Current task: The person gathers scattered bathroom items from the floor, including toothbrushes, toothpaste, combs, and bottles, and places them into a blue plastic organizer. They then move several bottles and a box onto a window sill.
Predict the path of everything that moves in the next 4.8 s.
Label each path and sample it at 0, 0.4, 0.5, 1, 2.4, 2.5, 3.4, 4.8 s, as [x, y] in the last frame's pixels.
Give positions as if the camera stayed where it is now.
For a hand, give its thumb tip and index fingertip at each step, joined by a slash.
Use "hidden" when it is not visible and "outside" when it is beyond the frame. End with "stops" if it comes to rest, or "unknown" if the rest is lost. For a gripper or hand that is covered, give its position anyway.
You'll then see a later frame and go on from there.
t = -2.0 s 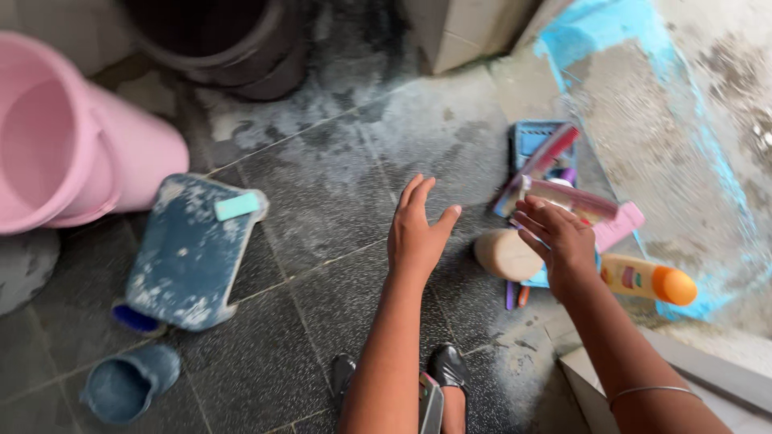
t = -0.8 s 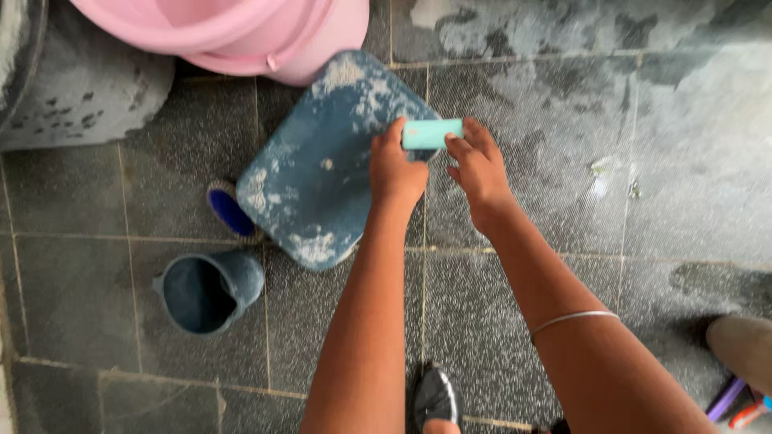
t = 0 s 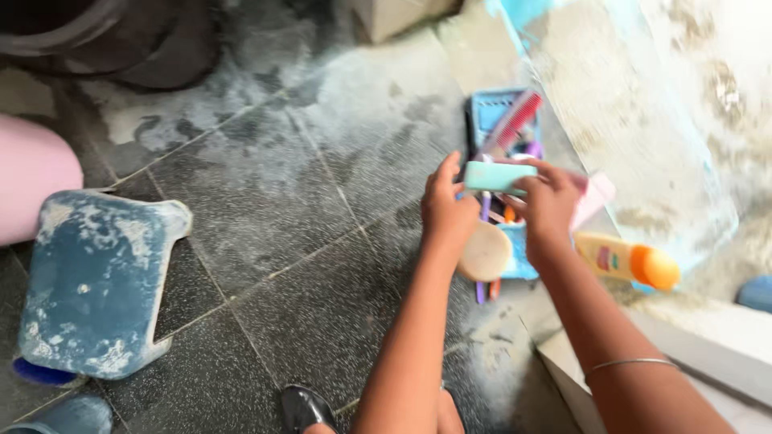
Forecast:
mint green soap bar: [499, 176] [588, 200] [588, 200] [588, 200] hidden hidden hidden hidden
worn blue plastic stool: [94, 285] [94, 285] [94, 285] [94, 285] [149, 245] [157, 238] [335, 142] [382, 272]
left hand: [464, 202]/[455, 157] [477, 179]/[476, 147] [474, 172]/[469, 142] [462, 159]/[443, 134] [187, 294]/[184, 315] [196, 296]/[201, 310] [315, 201]/[296, 193] [298, 362]/[273, 355]
right hand: [522, 189]/[522, 168] [574, 205]/[583, 191] [582, 187]/[586, 174] [520, 147]/[509, 137] [214, 188]/[228, 159] [224, 187]/[230, 156] [431, 123]/[442, 95] [327, 281]/[320, 259]

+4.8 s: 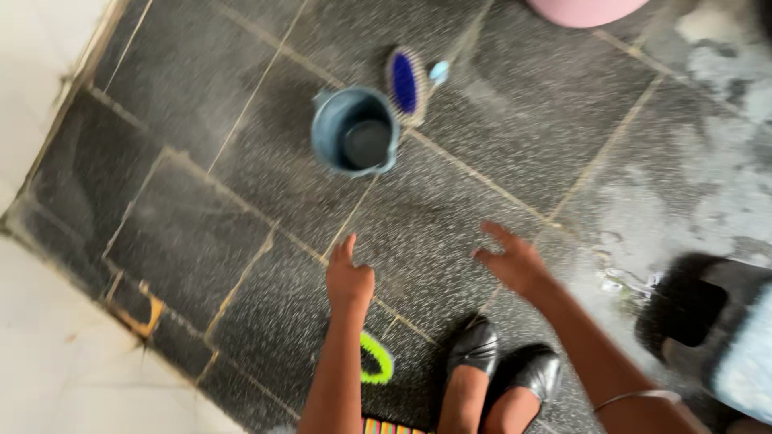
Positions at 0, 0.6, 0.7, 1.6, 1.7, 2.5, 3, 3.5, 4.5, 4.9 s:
green and black scrub brush: [372, 358] [407, 313] [417, 314] [419, 270] [424, 268] [735, 429] [662, 409] stops
blue and white scrub brush: [407, 84] [407, 84] [407, 84] [407, 84] [407, 84] [407, 84] [407, 84] [407, 84] [301, 164] [359, 204]
left hand: [361, 267]/[350, 234] [401, 288]/[368, 293] [410, 294]/[381, 296] [419, 260]/[405, 243] [427, 259]/[414, 241] [548, 335]/[550, 293] [506, 358]/[534, 315] [345, 246]/[335, 209] [306, 143]/[294, 112] [347, 172]/[340, 151]
right hand: [473, 255]/[483, 226] [421, 325]/[427, 305] [425, 331]/[435, 309] [437, 283]/[466, 250] [445, 283]/[470, 250] [666, 420]/outside [552, 320]/[546, 304] [440, 248]/[439, 244] [317, 198]/[333, 193] [372, 238]/[380, 228]

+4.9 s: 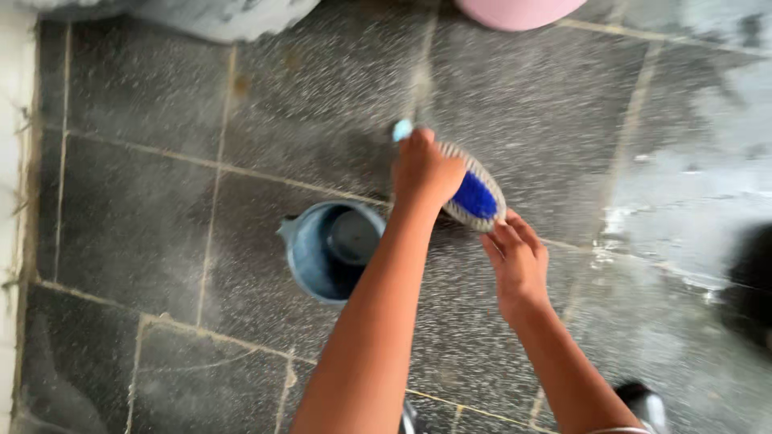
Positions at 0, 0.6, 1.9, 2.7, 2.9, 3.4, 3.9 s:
blue and white scrub brush: [468, 189] [706, 333] hidden hidden hidden outside outside
blue-grey plastic mug: [334, 248] [334, 248] [296, 306] [327, 295] [350, 312] outside outside
left hand: [448, 157]/[427, 136] [674, 308]/[625, 282] [315, 310]/[265, 301] [320, 302]/[310, 281] [338, 307]/[316, 277] [581, 400]/[568, 322] [703, 315]/[706, 269]
right hand: [502, 223]/[497, 210] [710, 341]/[734, 328] [394, 298]/[405, 265] [392, 283]/[393, 233] [426, 298]/[426, 246] outside/[706, 376] [708, 324]/[756, 282]

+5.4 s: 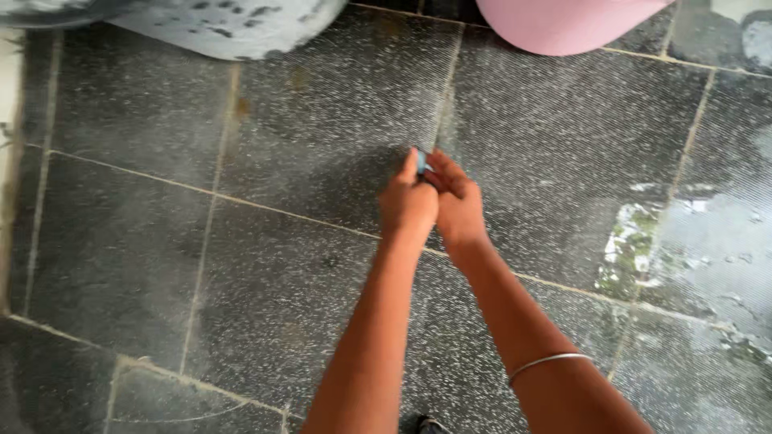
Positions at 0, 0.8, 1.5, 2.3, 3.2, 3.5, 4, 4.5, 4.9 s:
small blue soap piece: [421, 162] [431, 194] outside outside stops
left hand: [422, 184]/[414, 146] [423, 223]/[411, 175] outside outside outside outside unknown
right hand: [435, 192]/[433, 152] [438, 225]/[430, 181] outside outside outside outside unknown

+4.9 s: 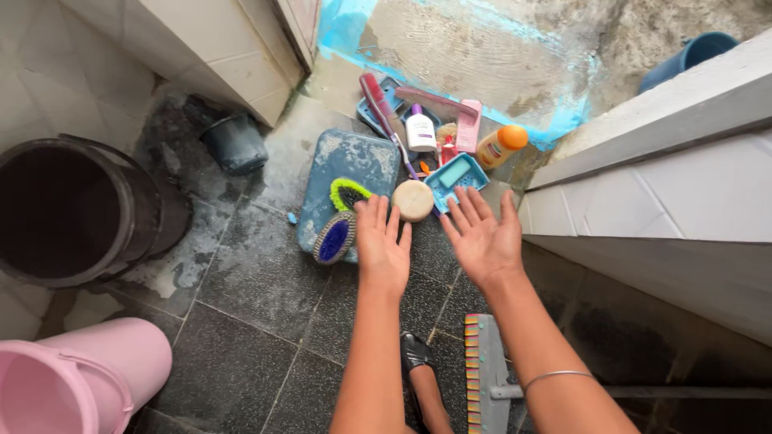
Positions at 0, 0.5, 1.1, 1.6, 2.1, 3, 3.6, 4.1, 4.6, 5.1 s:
yellow bottle with orange cap: [501, 146] [501, 146] [501, 146] [501, 146] [501, 146] [501, 146] [501, 146] [501, 146] [501, 146] [448, 49]
left hand: [361, 205]/[376, 195] [423, 169]/[399, 138] [414, 211]/[389, 178] [376, 250]/[350, 214] [298, 290]/[268, 261] [297, 296]/[283, 248] [325, 197]/[332, 175] [381, 103]/[387, 90] [419, 85]/[417, 49] [448, 67]/[444, 60]
right hand: [505, 192]/[464, 188] [443, 173]/[448, 144] [455, 212]/[463, 176] [438, 237]/[447, 196] [380, 274]/[385, 231] [410, 276]/[433, 243] [466, 194]/[470, 177] [452, 89]/[462, 66] [432, 86]/[459, 59] [451, 58]/[460, 48]

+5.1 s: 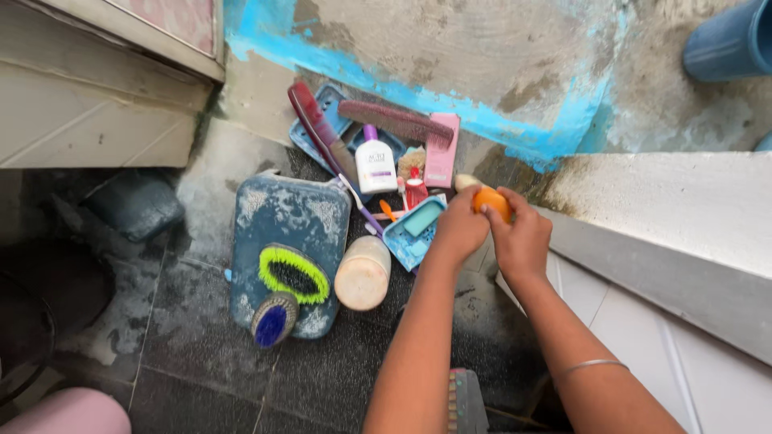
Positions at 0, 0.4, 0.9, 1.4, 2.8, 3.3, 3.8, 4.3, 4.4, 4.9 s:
yellow bottle with orange cap: [484, 200] [483, 250] outside hidden hidden hidden hidden hidden hidden hidden
left hand: [481, 211]/[475, 189] [470, 271]/[463, 234] outside outside unknown
right hand: [487, 214]/[501, 195] [482, 283]/[497, 246] outside outside unknown

